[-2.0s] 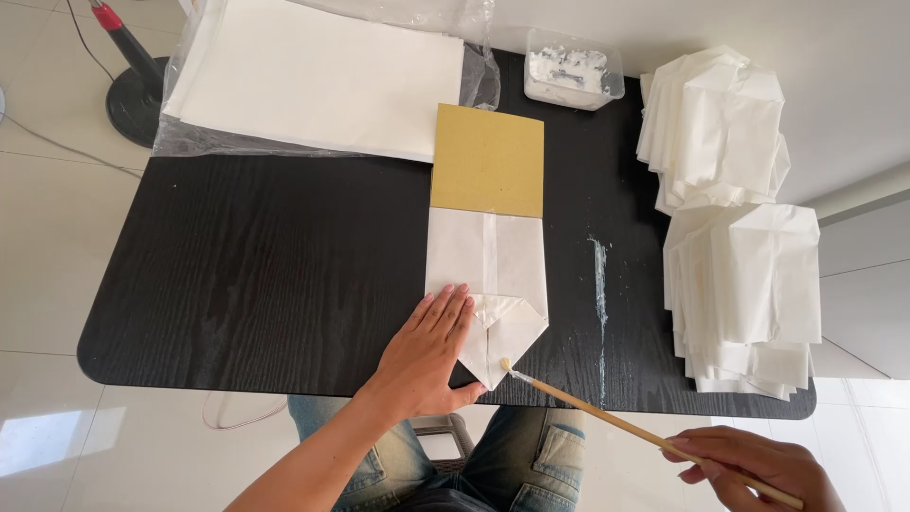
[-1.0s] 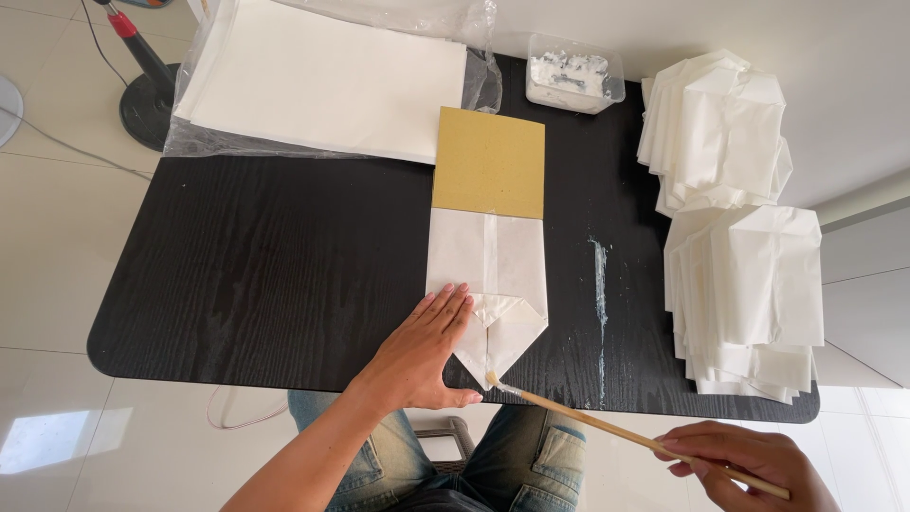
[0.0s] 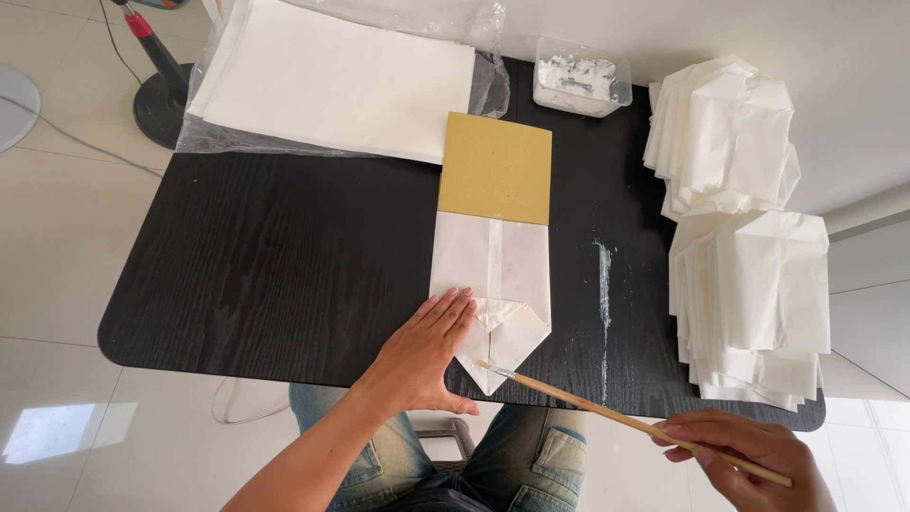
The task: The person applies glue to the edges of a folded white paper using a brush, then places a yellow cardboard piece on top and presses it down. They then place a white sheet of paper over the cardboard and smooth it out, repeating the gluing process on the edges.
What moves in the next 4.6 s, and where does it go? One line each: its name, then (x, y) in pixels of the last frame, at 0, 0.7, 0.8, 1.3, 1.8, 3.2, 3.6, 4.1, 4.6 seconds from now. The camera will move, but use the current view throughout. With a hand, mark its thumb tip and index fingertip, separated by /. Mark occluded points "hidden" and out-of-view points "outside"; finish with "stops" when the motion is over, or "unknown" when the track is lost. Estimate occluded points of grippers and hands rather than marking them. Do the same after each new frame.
wooden glue brush: (634, 422) (610, 450) (616, 456) (651, 465) (624, 485) (592, 477) (579, 484) (596, 463) (578, 502)
folded white paper bag: (492, 293) (484, 319) stops
yellow cardboard piece: (495, 171) (492, 197) stops
left hand: (479, 414)/(476, 303) (466, 402)/(463, 323) (465, 401)/(462, 323) (471, 403)/(464, 323) (471, 402)/(462, 324) (477, 405)/(464, 326) (477, 403)/(464, 324) (477, 405)/(463, 326) (469, 407)/(463, 327)
right hand: (700, 447)/(667, 430) (669, 470)/(638, 461) (677, 474)/(648, 467) (715, 494)/(686, 477) outside/(654, 500) outside outside outside outside

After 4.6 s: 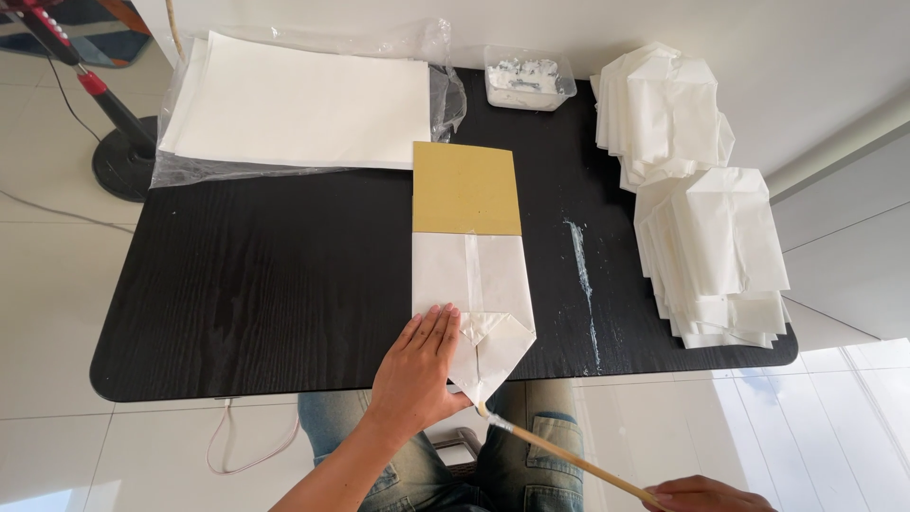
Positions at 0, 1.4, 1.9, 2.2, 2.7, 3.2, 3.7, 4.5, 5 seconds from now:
wooden glue brush: (591, 468) (594, 383) (612, 404) (627, 416) (605, 391) (635, 429) (623, 406) (620, 414) (626, 451)
right hand: outside/(645, 493) (655, 379)/(631, 386) (669, 408)/(644, 404) (695, 423)/(668, 414) (661, 394)/(634, 390) (696, 435)/(671, 428) (679, 408)/(654, 410) (675, 422)/(651, 422) (683, 454)/(657, 451)

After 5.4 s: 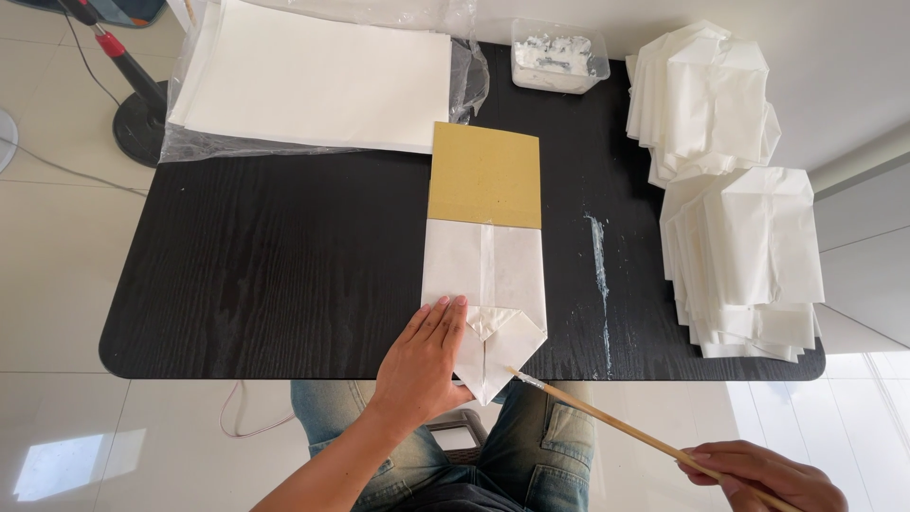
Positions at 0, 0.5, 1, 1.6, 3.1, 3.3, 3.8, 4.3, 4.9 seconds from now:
wooden glue brush: (651, 439) (619, 490) (610, 432) (597, 401) (592, 380) (600, 382) (666, 400) (609, 388) (621, 388)
right hand: (719, 468)/(691, 458) outside/(651, 501) (673, 449)/(651, 444) (658, 402)/(638, 406) (656, 370)/(636, 379) (664, 373)/(644, 382) (734, 400)/(705, 407) (674, 380)/(653, 391) (687, 383)/(664, 391)

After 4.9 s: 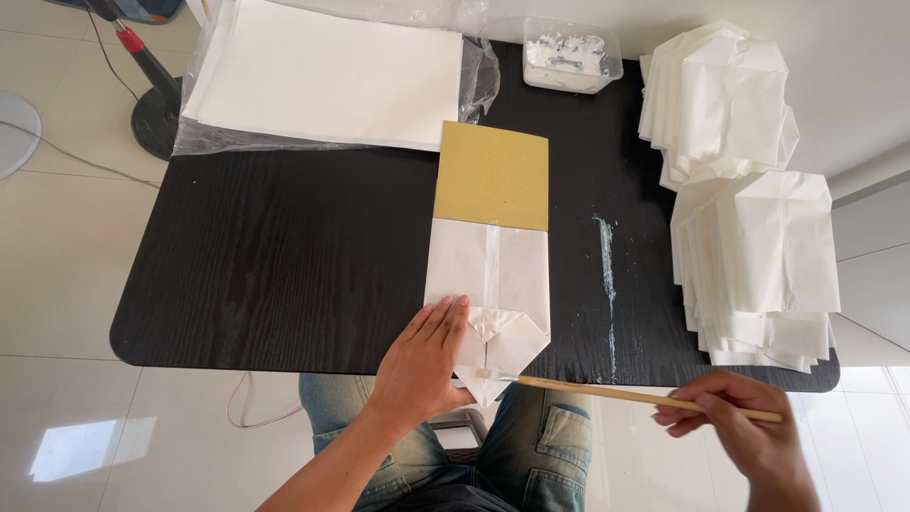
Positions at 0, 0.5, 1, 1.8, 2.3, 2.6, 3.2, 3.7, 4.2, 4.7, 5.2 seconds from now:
wooden glue brush: (628, 395) (661, 412) (602, 392) (608, 401) (662, 418) (626, 414) (638, 423) (635, 425) (689, 284) (615, 58) (607, 83)
left hand: (483, 394)/(466, 302) (484, 389)/(467, 302) (477, 391)/(466, 302) (478, 394)/(468, 301) (480, 383)/(466, 301) (488, 387)/(465, 300) (495, 392)/(465, 300) (495, 392)/(466, 299) (485, 382)/(465, 297) (503, 365)/(468, 285) (493, 343)/(476, 268)
right hand: (696, 393)/(672, 399) (729, 410)/(700, 418) (670, 383)/(648, 394) (676, 396)/(651, 406) (741, 421)/(713, 423) (695, 411)/(668, 418) (707, 421)/(682, 428) (703, 422)/(679, 430) (766, 322)/(736, 309) (659, 79)/(638, 80) (597, 140)/(626, 147)

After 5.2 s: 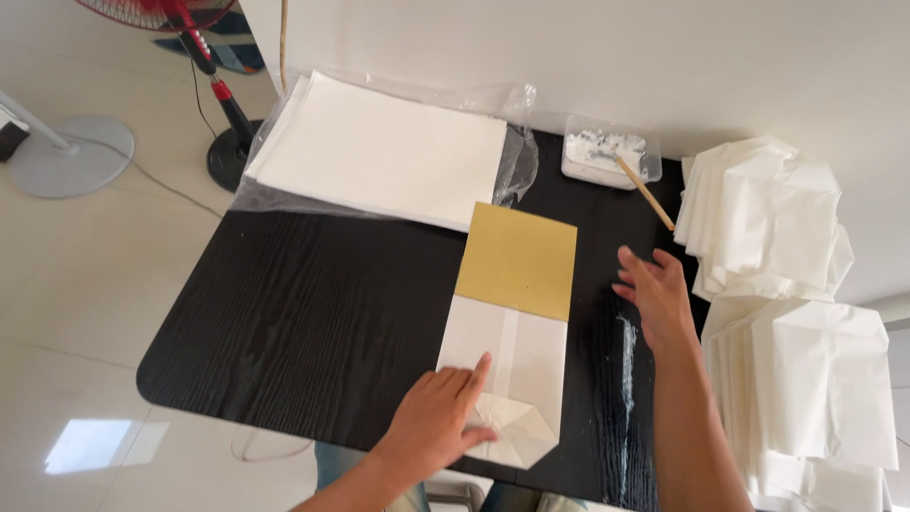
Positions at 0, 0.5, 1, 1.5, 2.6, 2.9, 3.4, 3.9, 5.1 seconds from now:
folded white paper bag: (502, 378) (504, 373) (496, 396) (502, 387) stops
left hand: (497, 439)/(490, 357) (493, 421)/(495, 350) (486, 485)/(485, 442) (485, 506)/(480, 441) outside/(478, 443) outside/(478, 443) outside/(480, 442) outside/(481, 442) (527, 481)/(501, 408)
right hand: (626, 248)/(658, 252) (499, 431)/(509, 400) (489, 496)/(500, 436) (488, 501)/(505, 433) (494, 491)/(506, 431) (496, 490)/(507, 433) (500, 486)/(510, 436) (500, 486)/(510, 436) (522, 249)/(574, 215)

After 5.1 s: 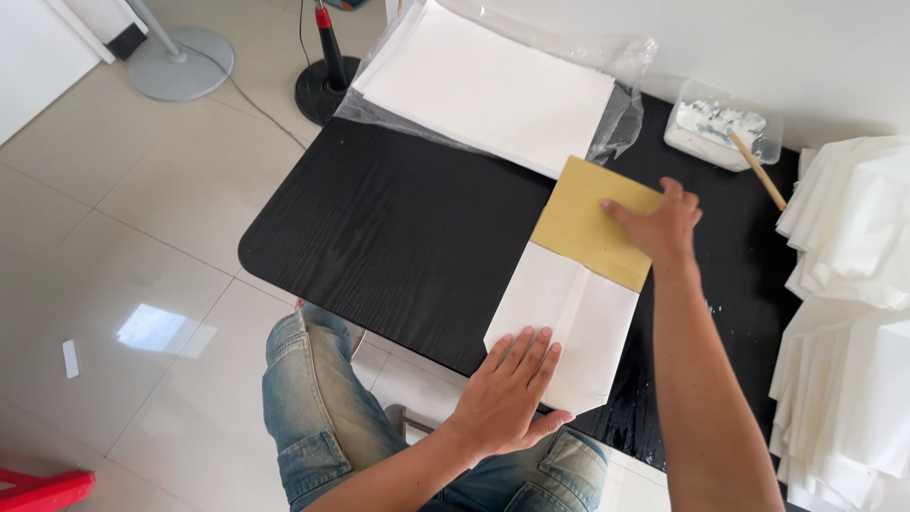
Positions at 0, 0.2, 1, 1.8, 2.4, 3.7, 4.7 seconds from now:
folded white paper bag: (564, 327) (566, 326) (568, 325) (567, 327) (566, 329) (542, 418) (482, 468)
yellow cardboard piece: (597, 223) (603, 224) (602, 226) (604, 227) (604, 229) (558, 315) (543, 388)
left hand: (572, 415)/(558, 345) (570, 417)/(559, 344) (571, 414)/(562, 344) (571, 417)/(559, 343) (570, 418)/(558, 343) (541, 384)/(533, 327) (458, 437)/(468, 448)
right hand: (605, 203)/(666, 181) (614, 211)/(666, 192) (608, 215)/(657, 198) (609, 217)/(658, 199) (611, 217)/(661, 200) (559, 389)/(600, 346) (591, 440)/(554, 436)

